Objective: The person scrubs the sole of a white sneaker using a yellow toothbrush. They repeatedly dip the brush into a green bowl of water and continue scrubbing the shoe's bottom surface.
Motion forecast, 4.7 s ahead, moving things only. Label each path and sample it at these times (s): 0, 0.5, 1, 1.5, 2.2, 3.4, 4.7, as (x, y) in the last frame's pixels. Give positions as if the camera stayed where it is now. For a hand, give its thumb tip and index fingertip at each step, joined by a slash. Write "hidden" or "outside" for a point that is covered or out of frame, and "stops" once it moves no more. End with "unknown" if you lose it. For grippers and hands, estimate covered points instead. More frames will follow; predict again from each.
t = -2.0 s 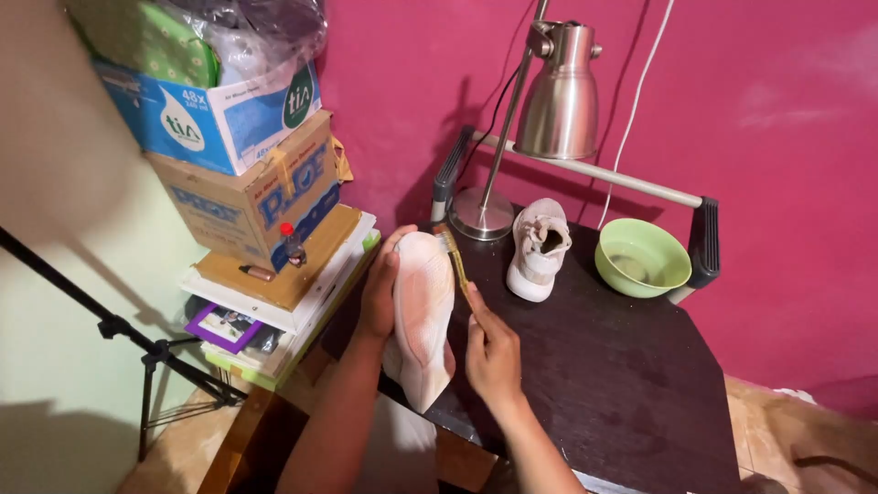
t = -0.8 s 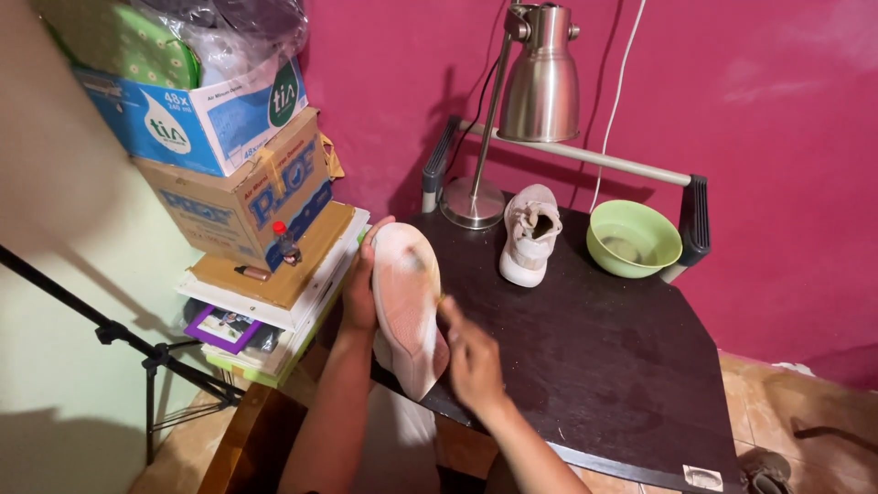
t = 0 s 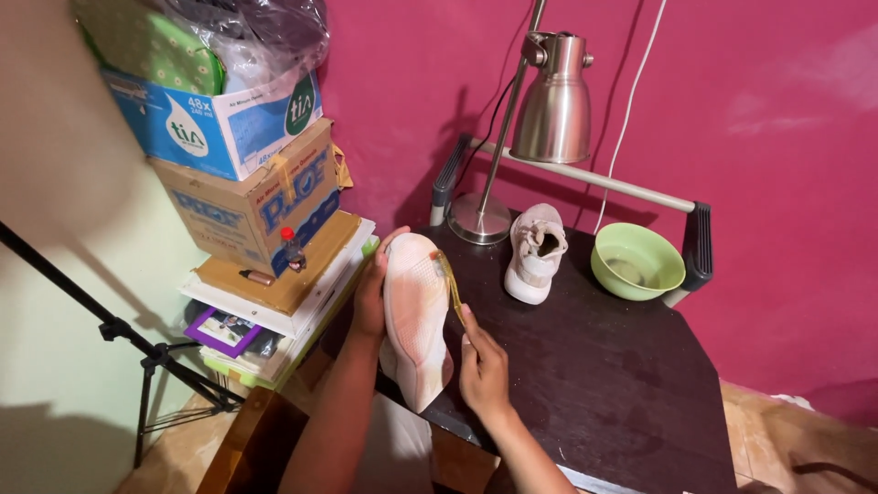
yellow toothbrush: (456, 295) (457, 299) (456, 301) (458, 308) (459, 318) (469, 318) (445, 355)
right hand: (468, 339)/(467, 308) (467, 345)/(469, 314) (465, 345)/(468, 315) (469, 351)/(468, 321) (471, 360)/(470, 330) (483, 351)/(482, 323) (466, 379)/(457, 354)

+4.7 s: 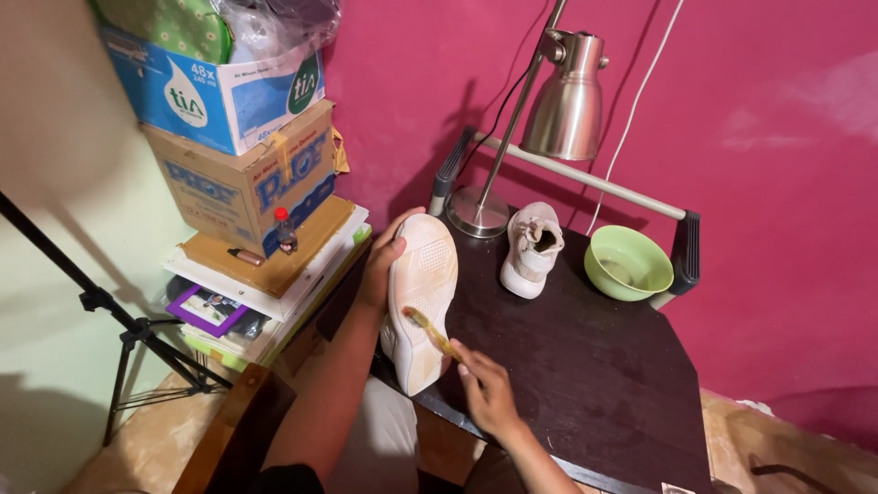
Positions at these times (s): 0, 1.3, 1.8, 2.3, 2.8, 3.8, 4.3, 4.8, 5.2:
yellow toothbrush: (442, 342) (456, 348) (457, 350) (456, 374) (578, 344) (637, 283) (638, 282) (639, 281) (663, 264)
left hand: (404, 241)/(422, 212) (388, 244)/(400, 212) (388, 244)/(400, 211) (388, 242)/(400, 211) (382, 245)/(392, 213) (390, 254)/(404, 216) (389, 249)/(404, 214) (400, 250)/(414, 215) (396, 249)/(411, 214)
right hand: (462, 366)/(454, 342) (465, 389)/(466, 359) (468, 389)/(469, 359) (469, 407)/(470, 379) (577, 381)/(562, 370) (646, 296)/(648, 291) (642, 293)/(646, 289) (642, 290)/(645, 284) (667, 282)/(664, 270)

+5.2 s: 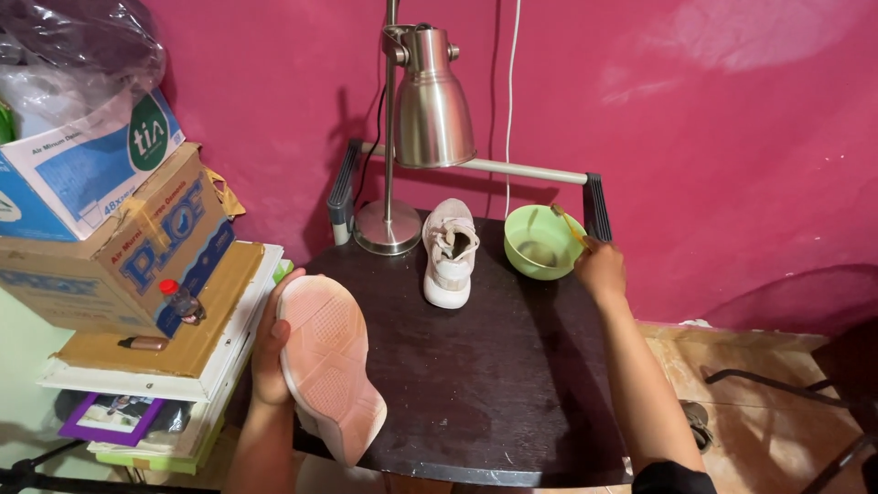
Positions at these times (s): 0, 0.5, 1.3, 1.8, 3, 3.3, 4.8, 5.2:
white sneaker: (329, 365) (331, 367) (325, 371) (332, 371) (390, 312) (391, 311) (391, 311) (380, 309)
yellow toothbrush: (580, 235) (569, 252) (571, 252) (572, 251) (503, 312) (509, 293) (454, 343) (456, 346)
left hand: (277, 324)/(295, 270) (287, 330)/(303, 271) (277, 332)/(293, 273) (293, 338)/(310, 270) (374, 240)/(408, 222) (391, 225)/(411, 221) (398, 215)/(410, 217) (367, 208)/(388, 214)
right hand: (588, 252)/(583, 240) (581, 275)/(577, 257) (581, 282)/(578, 262) (583, 284)/(580, 261) (535, 320)/(531, 310) (553, 282)/(544, 273) (480, 322)/(474, 318) (478, 324)/(473, 320)

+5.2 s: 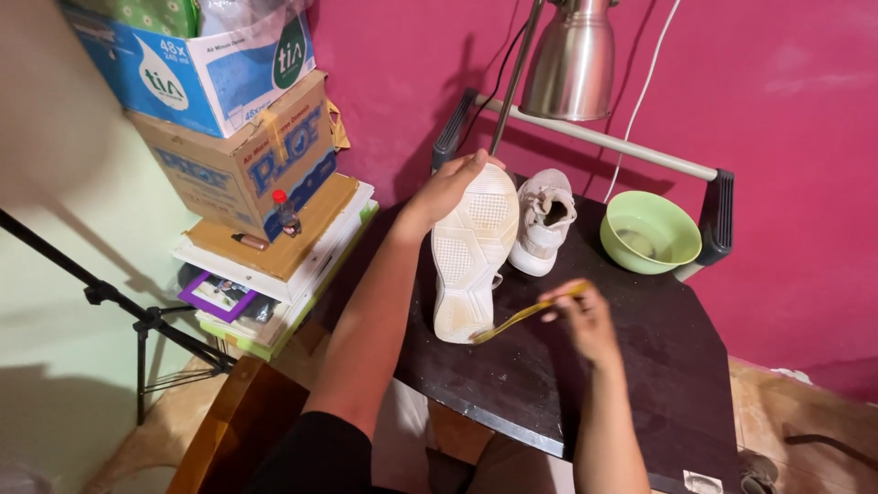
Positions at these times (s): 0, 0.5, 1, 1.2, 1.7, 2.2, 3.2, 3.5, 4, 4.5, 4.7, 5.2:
white sneaker: (472, 251) (473, 251) (479, 258) (480, 258) (484, 259) (484, 261) (475, 255) (471, 257) (469, 259) (479, 265) (480, 265) (491, 270)
yellow toothbrush: (531, 310) (519, 313) (547, 286) (548, 285) (506, 299) (532, 293) (511, 306) (520, 296) (503, 308) (537, 294) (540, 289) (517, 300)
left hand: (486, 148)/(501, 160) (491, 151)/(505, 163) (507, 159)/(519, 169) (502, 160)/(518, 169) (505, 160)/(522, 174) (502, 161)/(521, 176) (488, 149)/(506, 164) (484, 168)/(499, 164) (480, 170)/(496, 166) (499, 183)/(513, 173) (500, 182)/(515, 174) (523, 189)/(535, 181)
right hand: (559, 294)/(555, 290) (555, 294)/(550, 288) (588, 280)/(584, 274) (588, 279)/(584, 272) (542, 291)/(539, 284) (569, 281)/(567, 279) (544, 290)/(540, 286) (556, 284)/(552, 279) (534, 293)/(530, 288) (574, 280)/(569, 275) (579, 276)/(574, 270) (548, 281)/(544, 277)

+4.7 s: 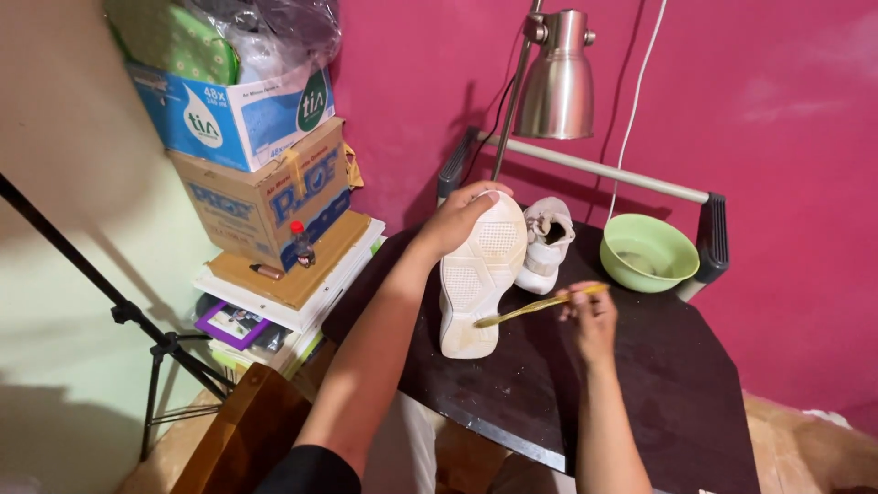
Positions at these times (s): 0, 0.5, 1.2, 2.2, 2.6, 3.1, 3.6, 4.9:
yellow toothbrush: (540, 305) (517, 315) (525, 308) (530, 310) (535, 308) (539, 307) (523, 314) (536, 308)
left hand: (496, 195)/(510, 188) (516, 200)/(528, 193) (505, 196)/(516, 188) (502, 197)/(514, 188) (501, 196)/(516, 188) (511, 198)/(523, 190) stops
right hand: (578, 290)/(573, 286) (547, 295)/(544, 292) (558, 288)/(554, 280) (564, 292)/(562, 281) (570, 291)/(568, 281) (578, 292)/(577, 279) (559, 295)/(556, 283) (572, 291)/(574, 279)

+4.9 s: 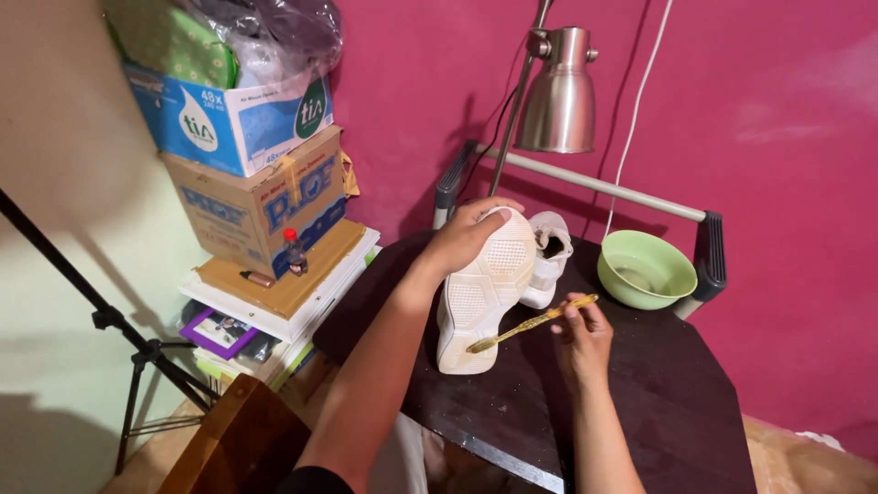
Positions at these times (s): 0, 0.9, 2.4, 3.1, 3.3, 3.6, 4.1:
yellow toothbrush: (532, 322) (516, 331) (507, 339) (520, 332) (524, 332) (511, 340) (527, 334)
left hand: (509, 211)/(523, 202) (519, 214)/(532, 208) (521, 215)/(536, 208) (530, 219)/(544, 213) (523, 218)/(537, 212) stops
right hand: (569, 306)/(570, 293) (549, 312)/(549, 299) (531, 321)/(532, 309) (551, 314)/(552, 303) (554, 316)/(555, 304) (535, 326)/(538, 313) (558, 318)/(562, 304)

